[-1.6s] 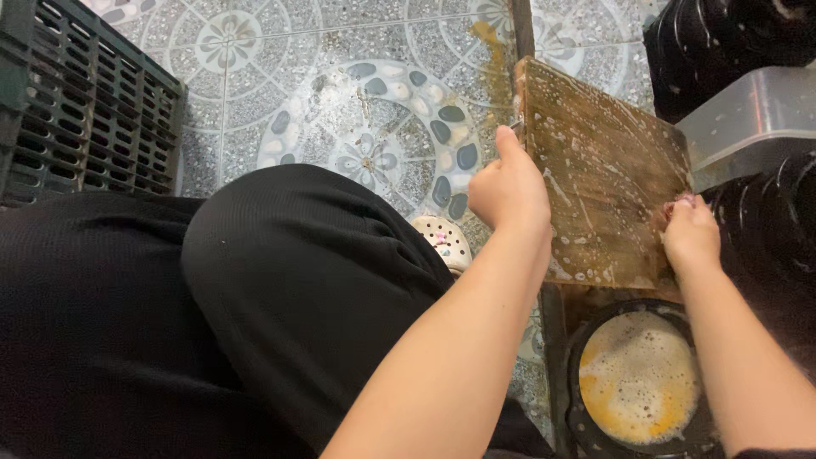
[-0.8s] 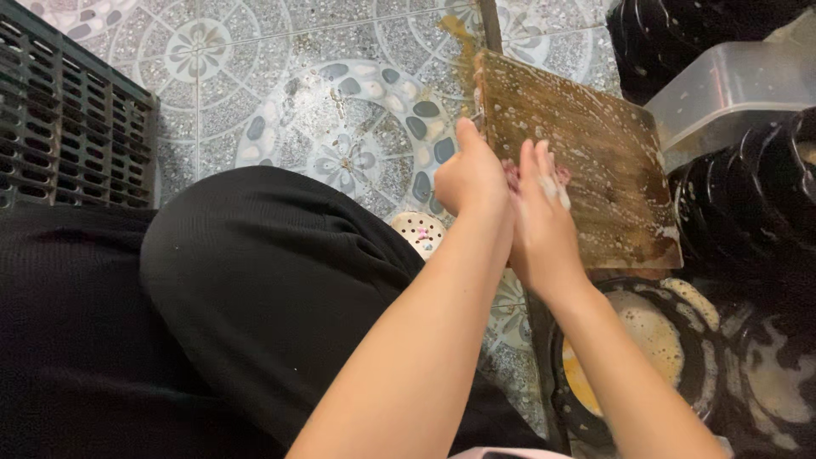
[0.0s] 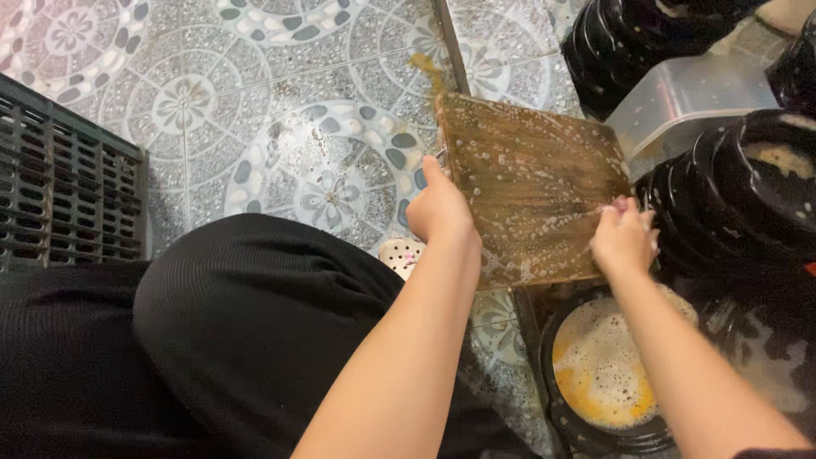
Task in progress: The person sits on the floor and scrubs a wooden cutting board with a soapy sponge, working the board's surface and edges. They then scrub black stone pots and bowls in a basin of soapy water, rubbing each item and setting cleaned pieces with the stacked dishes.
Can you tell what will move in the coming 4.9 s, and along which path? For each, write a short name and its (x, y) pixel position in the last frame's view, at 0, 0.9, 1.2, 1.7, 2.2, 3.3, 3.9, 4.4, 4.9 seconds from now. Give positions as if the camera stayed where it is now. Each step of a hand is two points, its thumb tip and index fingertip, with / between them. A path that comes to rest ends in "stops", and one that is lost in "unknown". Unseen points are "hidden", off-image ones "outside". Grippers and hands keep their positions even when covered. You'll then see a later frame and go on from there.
red scrubbing sponge: (621, 207) (544, 122) (599, 140) (596, 196) (468, 141) (562, 223) (508, 203) (468, 144) (542, 125)
left hand: (429, 155)/(458, 192) (427, 160)/(452, 202) (427, 162)/(457, 210) (423, 161)/(450, 205) (430, 159)/(457, 196) (435, 154)/(467, 191) (433, 155)/(459, 191) (429, 158)/(446, 199) (425, 161)/(451, 201)
right hand: (610, 207)/(630, 198) (542, 124)/(548, 100) (592, 143)/(608, 126) (587, 205)/(610, 191) (464, 147)/(476, 115) (556, 232)/(570, 199) (500, 210)/(514, 178) (465, 149)/(479, 118) (538, 125)/(548, 111)

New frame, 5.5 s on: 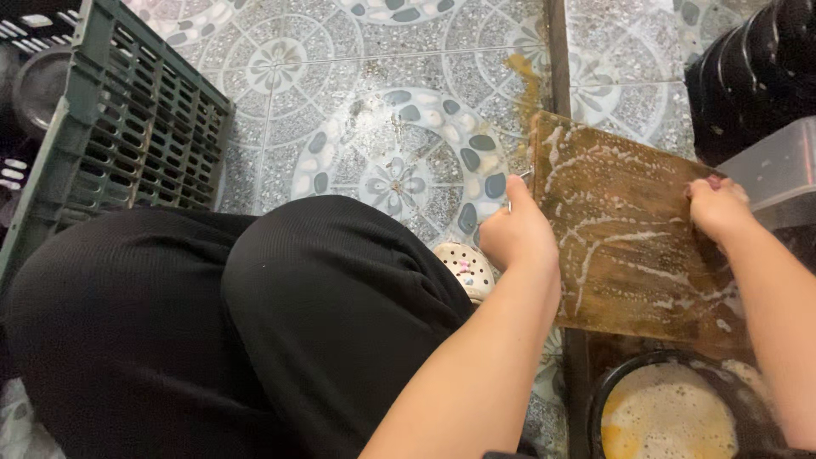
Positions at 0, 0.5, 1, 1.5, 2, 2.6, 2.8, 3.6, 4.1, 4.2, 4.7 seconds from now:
red scrubbing sponge: (713, 184) (664, 218) (577, 135) (712, 177) (695, 237) hidden hidden (718, 260) (695, 262) (651, 233) (595, 143)
left hand: (513, 177)/(531, 226) (507, 180)/(524, 225) (509, 180)/(527, 230) (519, 178)/(538, 232) (513, 178)/(534, 227) (513, 179)/(535, 208) (512, 178)/(532, 216) (514, 176)/(535, 217) (507, 179)/(527, 221) (505, 181)/(524, 218) (496, 183)/(516, 220)
right hand: (685, 174)/(708, 176) (654, 226)/(663, 218) (580, 140)/(584, 111) (708, 168)/(710, 172) (693, 245)/(697, 236) (530, 228)/(541, 173) (541, 274)/(549, 217) (710, 261)/(730, 260) (689, 263)/(699, 257) (637, 249)/(649, 238) (595, 149)/(601, 128)

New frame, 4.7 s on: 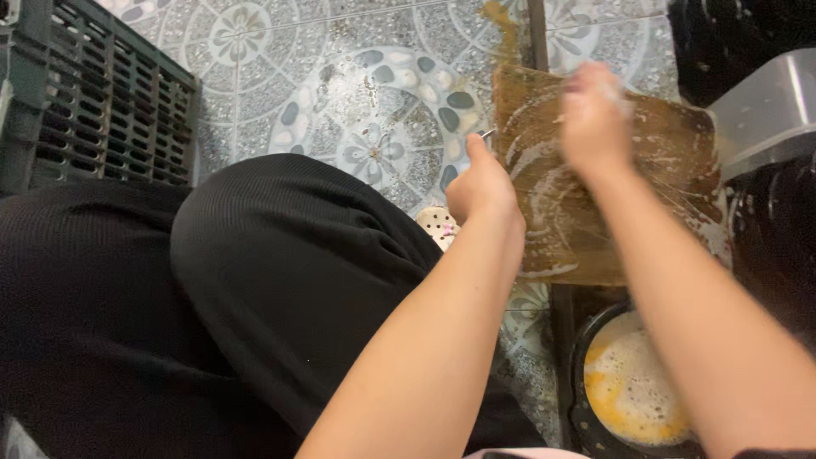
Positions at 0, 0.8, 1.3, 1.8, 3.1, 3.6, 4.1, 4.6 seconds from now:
red scrubbing sponge: (575, 87) (682, 186) (541, 96) hidden (680, 192) (547, 108) (695, 126) (686, 119)
right hand: (575, 93)/(581, 70) (667, 198)/(700, 180) (534, 105)/(556, 67) (527, 241)/(521, 189) (671, 197)/(681, 187) (545, 120)/(556, 83) (681, 127)/(692, 121) (674, 121)/(692, 114)

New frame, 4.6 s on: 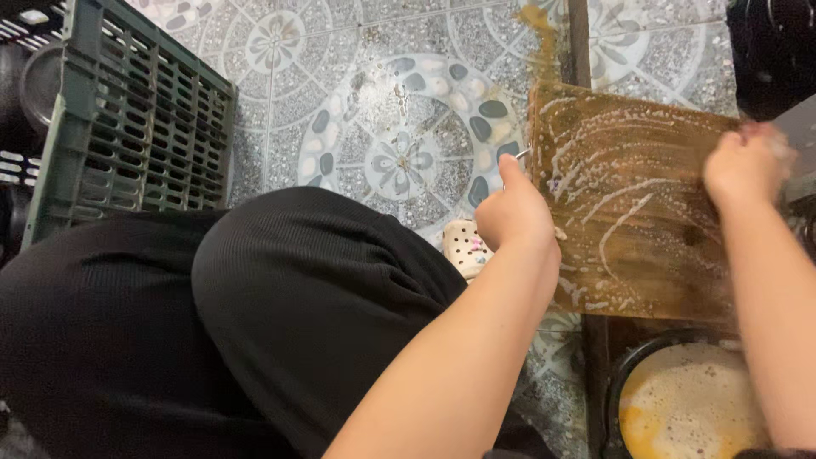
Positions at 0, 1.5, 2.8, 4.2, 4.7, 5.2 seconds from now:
wooden cutting board: (643, 207) (662, 208) (647, 213) (659, 218) (656, 219) (667, 206)
red scrubbing sponge: (748, 131) (781, 225) (761, 163) (764, 133) (688, 174) (608, 218)
left hand: (504, 156)/(532, 200) (520, 148)/(533, 190) (506, 167)/(522, 207) (513, 163)/(528, 201) (504, 158)/(513, 197) (533, 135)/(540, 169)
right hand: (734, 133)/(756, 126) (762, 227)/(779, 216) (747, 175)/(769, 152) (754, 125)/(772, 110) (675, 182)/(691, 169) (603, 239)/(612, 189)

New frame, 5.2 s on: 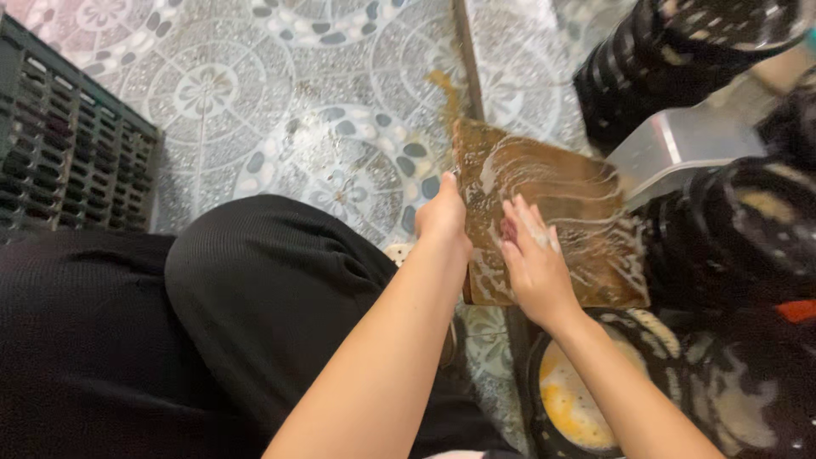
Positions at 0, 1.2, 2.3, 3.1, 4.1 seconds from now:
wooden cutting board: (548, 219) (545, 201) (515, 190) (533, 199) (536, 194)
red scrubbing sponge: (509, 229) (569, 242) (575, 240) (561, 236) (584, 218)
left hand: (447, 169)/(456, 198) (463, 154)/(485, 190) (455, 257)/(472, 265) (461, 250)/(432, 256) (487, 275)/(468, 277)
right hand: (508, 245)/(509, 207) (564, 249)/(568, 239) (596, 215)/(583, 215) (567, 225)/(569, 228) (586, 209)/(588, 215)

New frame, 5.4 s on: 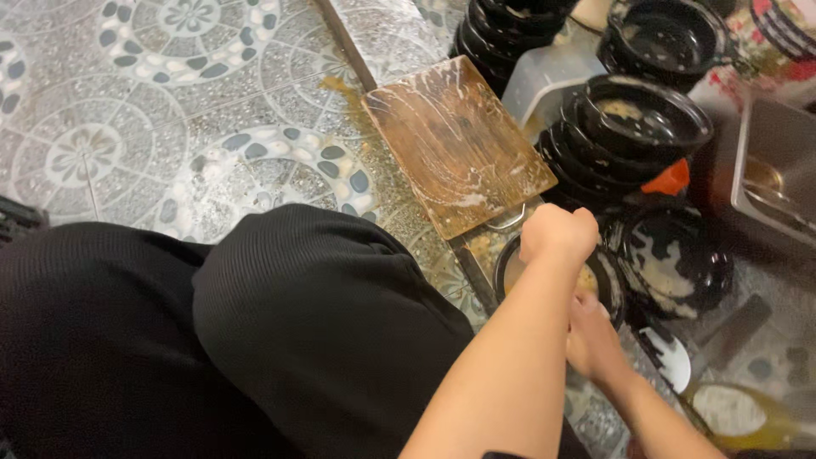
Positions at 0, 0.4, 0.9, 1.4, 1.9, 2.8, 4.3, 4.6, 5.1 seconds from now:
red scrubbing sponge: (581, 300) (560, 300) (537, 300) (531, 299) (541, 266) (526, 270) (543, 279) (577, 294) hidden
black stone pot: (558, 280) (558, 280) (560, 288) (560, 300) (561, 299) (562, 299) (572, 290) stops
left hand: (578, 214)/(565, 231) (567, 215)/(558, 229) (520, 233)/(489, 231) (523, 275)/(489, 255) (509, 282)/(501, 275) (512, 283)/(497, 275) (518, 291)/(503, 281) (517, 290)/(506, 282) (528, 292)/(502, 273)
right hand: (545, 319)/(548, 296) (517, 292)/(513, 271) (535, 300)/(545, 298) (523, 308)/(532, 289) (531, 280)/(528, 266) (521, 275)/(518, 272) (541, 278)/(544, 272) (584, 301)/(588, 304) (529, 288)/(522, 275)

